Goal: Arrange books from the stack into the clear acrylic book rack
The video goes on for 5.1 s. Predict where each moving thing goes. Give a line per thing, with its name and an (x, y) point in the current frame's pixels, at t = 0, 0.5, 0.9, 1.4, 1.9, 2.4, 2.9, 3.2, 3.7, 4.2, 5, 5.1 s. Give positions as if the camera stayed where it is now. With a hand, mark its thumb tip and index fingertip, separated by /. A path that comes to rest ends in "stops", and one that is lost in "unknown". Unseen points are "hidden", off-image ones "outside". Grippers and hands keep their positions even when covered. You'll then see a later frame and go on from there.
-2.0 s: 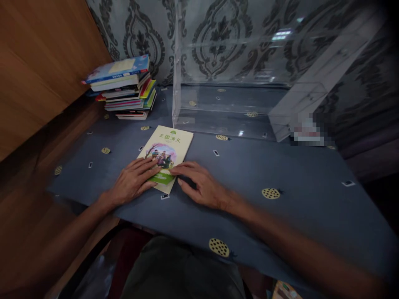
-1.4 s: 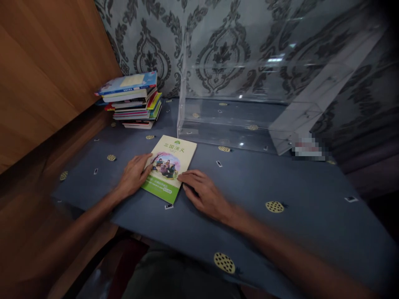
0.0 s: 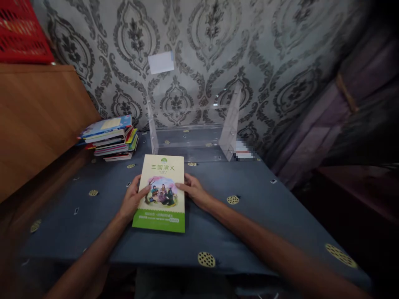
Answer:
cream and green paperback book: (161, 192) (179, 201) (179, 203) (178, 201) (179, 197) (190, 178) (191, 178) (190, 178) (187, 177) (185, 176) (188, 174) (190, 174)
left hand: (154, 185)/(149, 177) (183, 193)/(182, 182) (194, 199)/(189, 196) (192, 196)/(187, 191) (173, 172)/(170, 172) (183, 161)/(177, 156) (189, 177)/(184, 167) (192, 179)/(185, 173) (191, 179)/(181, 171) (189, 180)/(180, 172) (192, 180)/(184, 171) (192, 179)/(186, 172)
right hand: (174, 184)/(174, 176) (187, 179)/(186, 183) (193, 170)/(182, 183) (190, 177)/(184, 183) (197, 176)/(189, 176) (200, 174)/(192, 165) (202, 185)/(192, 178) (202, 190)/(192, 181) (203, 189)/(193, 182) (203, 190)/(193, 182) (205, 185)/(194, 176) (206, 180)/(196, 174)

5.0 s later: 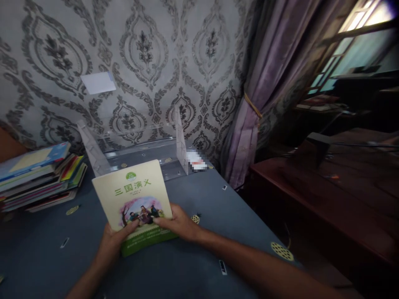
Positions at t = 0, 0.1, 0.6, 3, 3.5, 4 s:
cream and green paperback book: (137, 208) (140, 207) (142, 188) (154, 88) (155, 94) (156, 95)
left hand: (140, 217)/(136, 203) (140, 216)/(139, 204) (128, 189)/(134, 183) (144, 95)/(143, 95) (146, 101)/(147, 103) unknown
right hand: (154, 221)/(147, 208) (155, 214)/(149, 205) (157, 188)/(153, 182) (170, 86)/(169, 84) (175, 101)/(169, 97) (174, 105)/(170, 100)

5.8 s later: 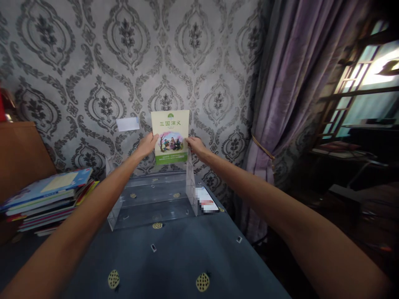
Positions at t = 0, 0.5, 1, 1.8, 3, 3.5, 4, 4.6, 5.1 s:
blue fairy tale book: (53, 184) (53, 184) (53, 184) (53, 184) (32, 201) outside outside outside outside
left hand: (159, 134)/(160, 135) (157, 134)/(158, 138) (157, 135)/(158, 139) (156, 140)/(154, 137) (54, 211)/(63, 197) outside/(77, 298) (90, 293)/(97, 266) (78, 280)/(89, 257) outside
right hand: (185, 139)/(184, 143) (184, 137)/(184, 142) (184, 137)/(185, 143) (186, 140)/(186, 144) (97, 262)/(98, 262) (80, 271)/(90, 263) (126, 278)/(133, 265) outside/(86, 290) (126, 286)/(127, 259)

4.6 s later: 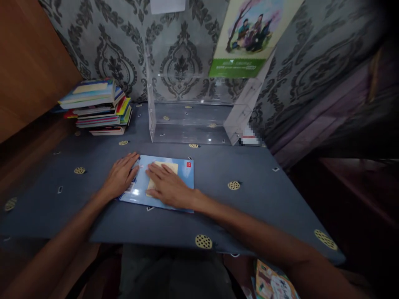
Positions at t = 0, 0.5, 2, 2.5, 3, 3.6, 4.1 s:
blue fairy tale book: (158, 182) (161, 182) (170, 186) (168, 187) (165, 185) (172, 184) (174, 188)
left hand: (137, 167)/(140, 156) (152, 211)/(157, 182) (149, 176)/(142, 187) (147, 163)/(149, 156) (148, 162)/(151, 154) (175, 182)/(188, 178) (173, 222)/(192, 220)
right hand: (146, 192)/(145, 173) (175, 176)/(172, 162) (185, 171)/(192, 177) (166, 169)/(159, 167) (182, 160)/(174, 153) (188, 156)/(179, 149) (187, 156)/(179, 150)

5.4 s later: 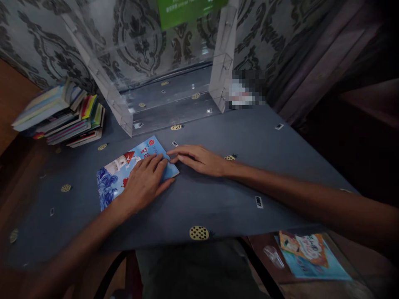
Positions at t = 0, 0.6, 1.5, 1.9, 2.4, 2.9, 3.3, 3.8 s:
blue fairy tale book: (134, 176) (140, 167) (141, 166) (141, 166) (136, 175) (134, 189) (138, 184) (137, 172)
left hand: (173, 178)/(169, 161) (169, 173)/(172, 166) (168, 172)/(170, 165) (171, 174)/(170, 166) (144, 169)/(149, 165) (111, 188)/(114, 188) (129, 213)/(119, 179) (128, 195)/(123, 166)
right hand: (177, 157)/(164, 155) (186, 156)/(175, 156) (184, 157)/(175, 155) (185, 164)/(172, 162) (182, 183)/(167, 185) (164, 167)/(155, 166) (156, 154)/(153, 149) (157, 156)/(152, 149)

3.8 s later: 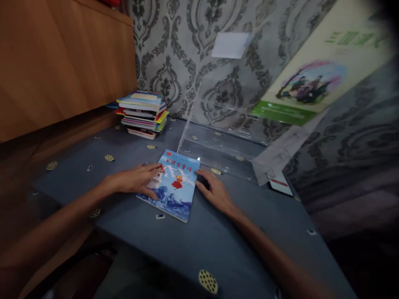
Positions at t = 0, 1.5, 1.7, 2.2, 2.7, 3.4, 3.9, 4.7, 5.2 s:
blue fairy tale book: (172, 183) (182, 181) (182, 181) (177, 180) (174, 181) (169, 183) (179, 182) (193, 198) (217, 205)
left hand: (155, 196)/(164, 170) (170, 206)/(179, 203) (175, 212)/(180, 204) (173, 215)/(179, 204) (165, 215)/(178, 202) (165, 165)/(165, 158) unknown
right hand: (196, 182)/(193, 173) (204, 204)/(193, 198) (201, 213)/(189, 208) (186, 235)/(181, 235) (185, 186)/(183, 173) (185, 177)/(192, 163) (182, 185)/(191, 169) (212, 183)/(215, 170) (240, 185)/(246, 173)

